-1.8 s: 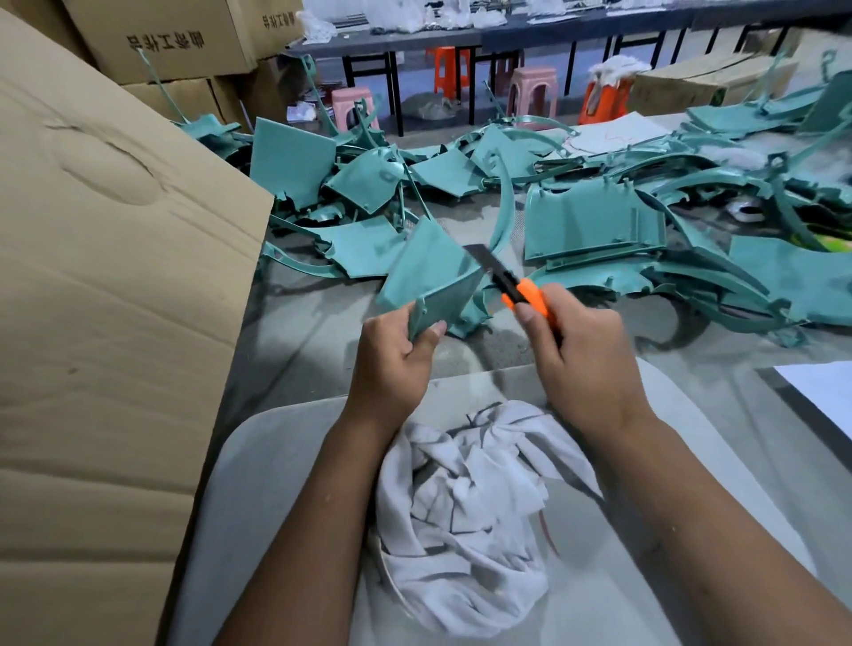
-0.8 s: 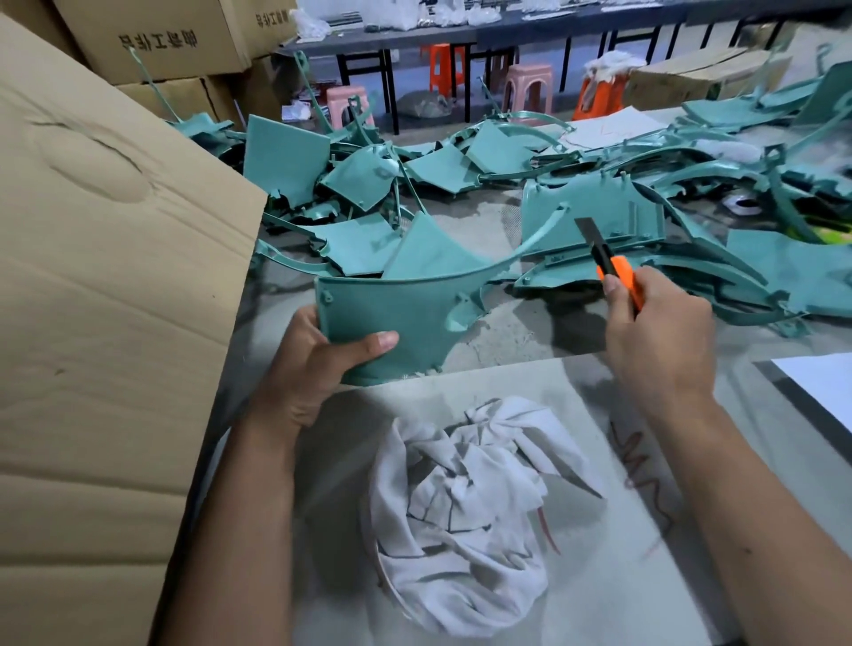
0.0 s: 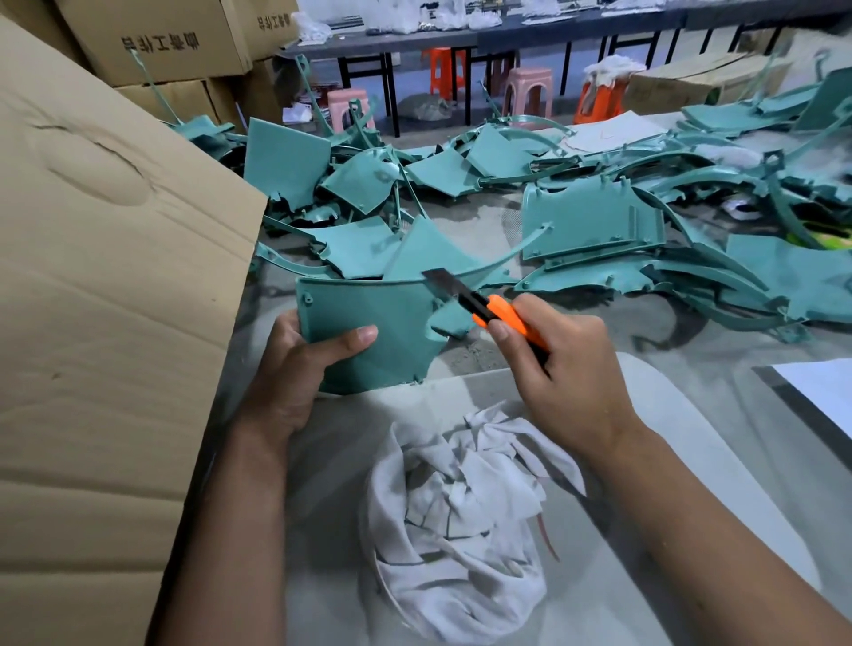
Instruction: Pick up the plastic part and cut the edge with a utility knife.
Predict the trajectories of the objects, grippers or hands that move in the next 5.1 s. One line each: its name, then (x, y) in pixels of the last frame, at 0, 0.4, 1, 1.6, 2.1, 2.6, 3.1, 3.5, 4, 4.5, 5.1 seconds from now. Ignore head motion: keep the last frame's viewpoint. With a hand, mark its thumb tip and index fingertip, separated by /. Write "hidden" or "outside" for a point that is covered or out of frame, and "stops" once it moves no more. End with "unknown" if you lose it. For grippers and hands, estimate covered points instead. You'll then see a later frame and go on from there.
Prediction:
teal plastic part with curved arm: (373, 329) (377, 332) (385, 333) (371, 335) (375, 338) (410, 343) (373, 320) (461, 280) (431, 250) (418, 263) (417, 251)
orange utility knife: (499, 314) (542, 292) (565, 277) (603, 276) (608, 299) (559, 301) (659, 291) (557, 304) (564, 285) (548, 288) (474, 335)
left hand: (371, 329)/(369, 292) (374, 335)/(376, 300) (386, 340)/(387, 309) (372, 337)/(376, 308) (379, 342)/(376, 309) (409, 351)/(410, 329) (371, 324)/(354, 290) (451, 295)/(459, 274) (406, 291)/(400, 272) (393, 291)/(389, 276) (399, 284)/(390, 272)
right hand: (497, 316)/(513, 345) (539, 299)/(549, 333) (560, 280)/(570, 314) (601, 278)/(604, 317) (611, 301)/(620, 337) (522, 304)/(523, 313) (621, 269)/(613, 306) (505, 311)/(523, 317) (544, 284)/(556, 322) (541, 287)/(558, 335) (463, 339)/(502, 364)

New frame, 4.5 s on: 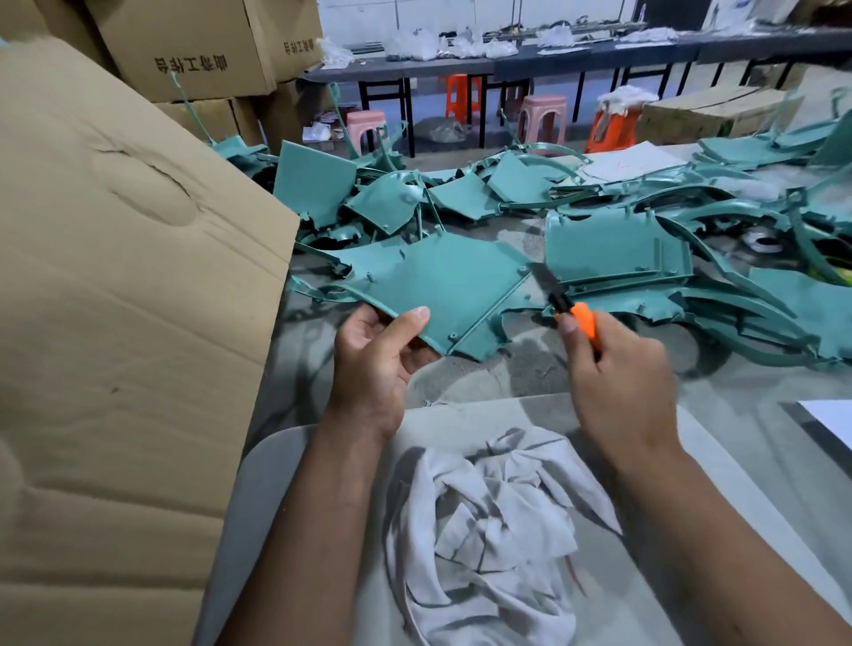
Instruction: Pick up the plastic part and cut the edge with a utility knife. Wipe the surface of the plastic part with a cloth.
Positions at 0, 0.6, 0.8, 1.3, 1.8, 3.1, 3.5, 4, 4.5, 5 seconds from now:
teal plastic part with curved arm: (446, 286) (445, 274) (442, 273) (447, 281) (482, 284) (400, 294) (367, 291) (370, 301) (378, 290) (457, 303)
orange utility knife: (576, 317) (505, 362) (507, 360) (537, 342) (642, 311) (546, 345) (530, 364) (514, 417) stops
white cloth: (490, 535) (490, 535) (490, 535) (490, 535) (490, 535) (490, 535) (490, 535) (490, 535) (462, 481) (551, 322)
left hand: (420, 313)/(417, 299) (426, 307)/(417, 295) (426, 305)/(417, 290) (427, 308)/(421, 292) (432, 327)/(433, 282) (347, 299)/(365, 279) (317, 304)/(323, 281) (322, 310)/(333, 290) (361, 307)/(339, 274) (462, 321)/(436, 284)
right hand: (568, 315)/(583, 363) (490, 363)/(527, 390) (495, 359)/(531, 388) (522, 339)/(553, 378) (628, 302)/(648, 357) (534, 346)/(537, 364) (521, 374)/(524, 378) (469, 476)/(456, 435) (485, 442)/(476, 419) (549, 319)/(529, 313)

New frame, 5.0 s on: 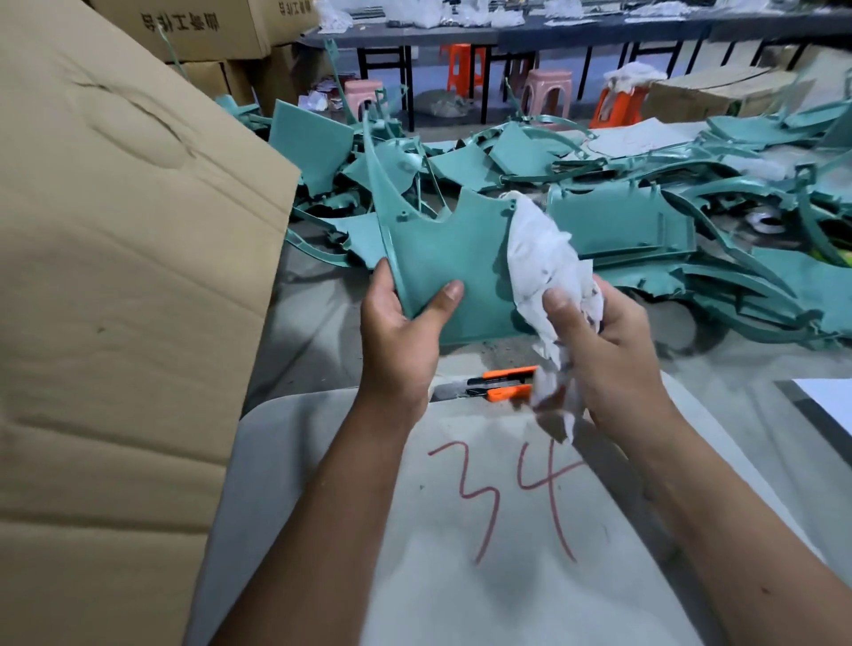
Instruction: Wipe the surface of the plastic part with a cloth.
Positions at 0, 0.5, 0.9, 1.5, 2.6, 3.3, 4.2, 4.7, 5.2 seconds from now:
teal plastic part with curved arm: (455, 270) (447, 266) (469, 277) (477, 287) (531, 285) (495, 313) (435, 291) (430, 330) (523, 227)
white cloth: (552, 286) (572, 271) (555, 327) (556, 320) (616, 289) (578, 294) (691, 273) (560, 297) (644, 242)
left hand: (460, 289)/(434, 250) (425, 287)/(411, 251) (448, 292)/(440, 251) (460, 291)/(448, 270) (425, 294)/(438, 288) (435, 268)/(428, 308) (377, 261)/(393, 313) (390, 262)/(373, 305) (421, 258)/(401, 255)
right hand: (549, 287)/(529, 281) (607, 268)/(569, 286) (534, 304)/(560, 349) (528, 303)/(534, 332) (612, 261)/(605, 307) (561, 283)/(531, 289) (711, 257)/(691, 271) (551, 293)/(538, 296) (624, 263)/(623, 284)

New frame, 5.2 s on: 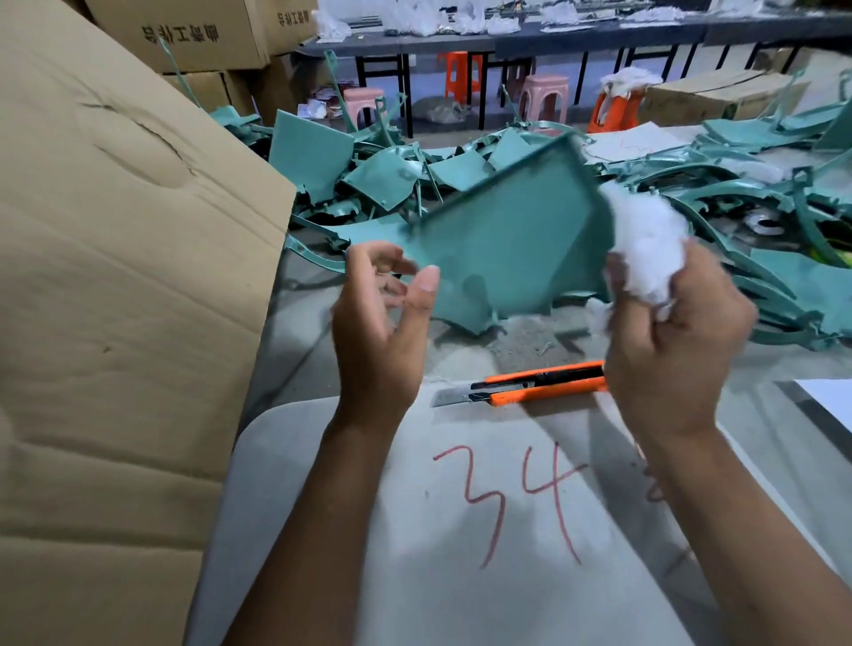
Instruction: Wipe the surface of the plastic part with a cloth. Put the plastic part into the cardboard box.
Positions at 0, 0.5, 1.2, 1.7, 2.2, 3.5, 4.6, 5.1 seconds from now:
teal plastic part with curved arm: (526, 233) (639, 167) (538, 232) (589, 196) (510, 227) (521, 314) outside hidden
white cloth: (646, 246) (613, 319) (605, 322) (580, 333) (556, 344) (709, 266) (523, 461) (523, 461)
left hand: (426, 265)/(405, 262) (536, 328)/(527, 314) (411, 290)/(375, 343) (506, 295)/(484, 270) (496, 286)/(496, 325) (478, 318)/(474, 349) outside/(296, 5) unknown
right hand: (626, 267)/(626, 288) (623, 259)/(618, 273) (590, 277)/(593, 285) (593, 278)/(582, 307) (532, 304)/(521, 335) (695, 258)/(699, 256) (487, 160)/(461, 174) outside

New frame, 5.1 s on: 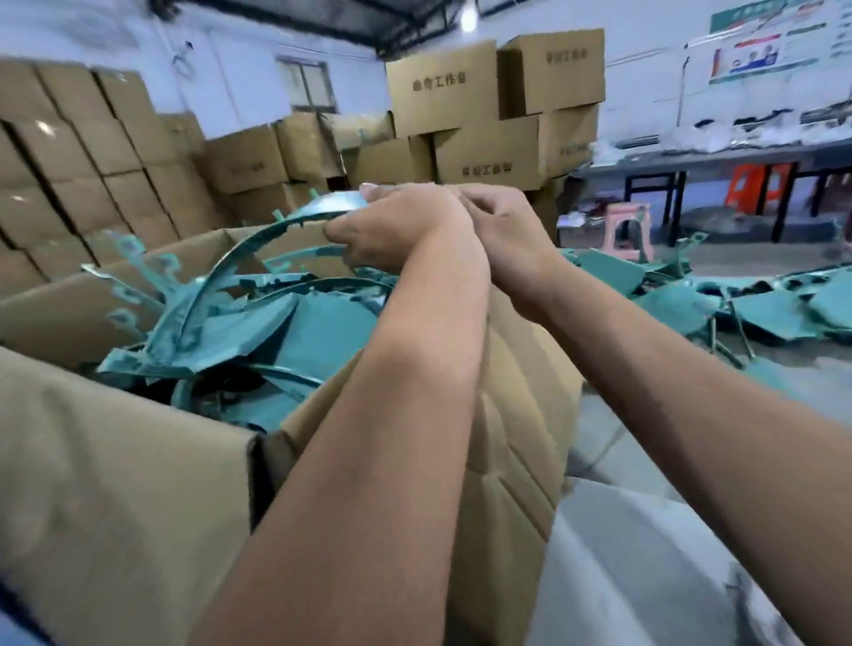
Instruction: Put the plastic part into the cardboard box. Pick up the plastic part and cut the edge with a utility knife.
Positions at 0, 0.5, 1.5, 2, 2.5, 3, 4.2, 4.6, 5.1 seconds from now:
teal plastic part with curved arm: (339, 206) (326, 253) hidden hidden hidden hidden hidden hidden hidden
teal plastic part with curved arm: (813, 418) (813, 418) (813, 418) (813, 421) (847, 458) (790, 436) (739, 441) (768, 457) (794, 468)
right hand: (451, 190)/(441, 226) (488, 224)/(463, 217) outside (838, 560)/outside outside outside (830, 483)/(850, 518) outside/(836, 483) outside/(850, 475)

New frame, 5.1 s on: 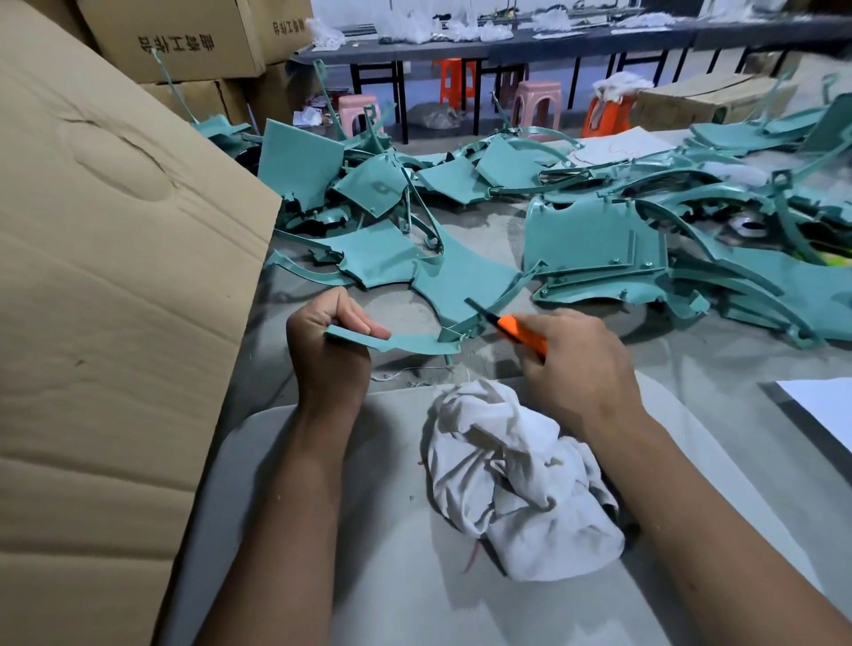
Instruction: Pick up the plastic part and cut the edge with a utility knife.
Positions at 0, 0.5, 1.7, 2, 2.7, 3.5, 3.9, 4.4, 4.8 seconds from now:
orange utility knife: (516, 329) (510, 337) (507, 328) (496, 342) (509, 328) (500, 344) (500, 344) (499, 343) (531, 340)
teal plastic part with curved arm: (399, 342) (401, 344) (380, 323) (382, 322) (380, 323) (379, 324) (380, 323) (381, 323) (383, 333)
left hand: (354, 325)/(369, 332) (351, 332)/(363, 336) (317, 336)/(332, 316) (320, 331)/(333, 318) (315, 335)/(327, 321) (320, 339)/(331, 320) (320, 338)/(332, 319) (321, 339)/(331, 319) (334, 313)/(346, 313)
right hand: (524, 338)/(508, 314) (519, 343)/(505, 331) (509, 333)/(501, 319) (500, 351)/(484, 332) (514, 334)/(509, 336) (506, 343)/(487, 320) (510, 347)/(486, 324) (503, 346)/(483, 321) (534, 340)/(516, 313)

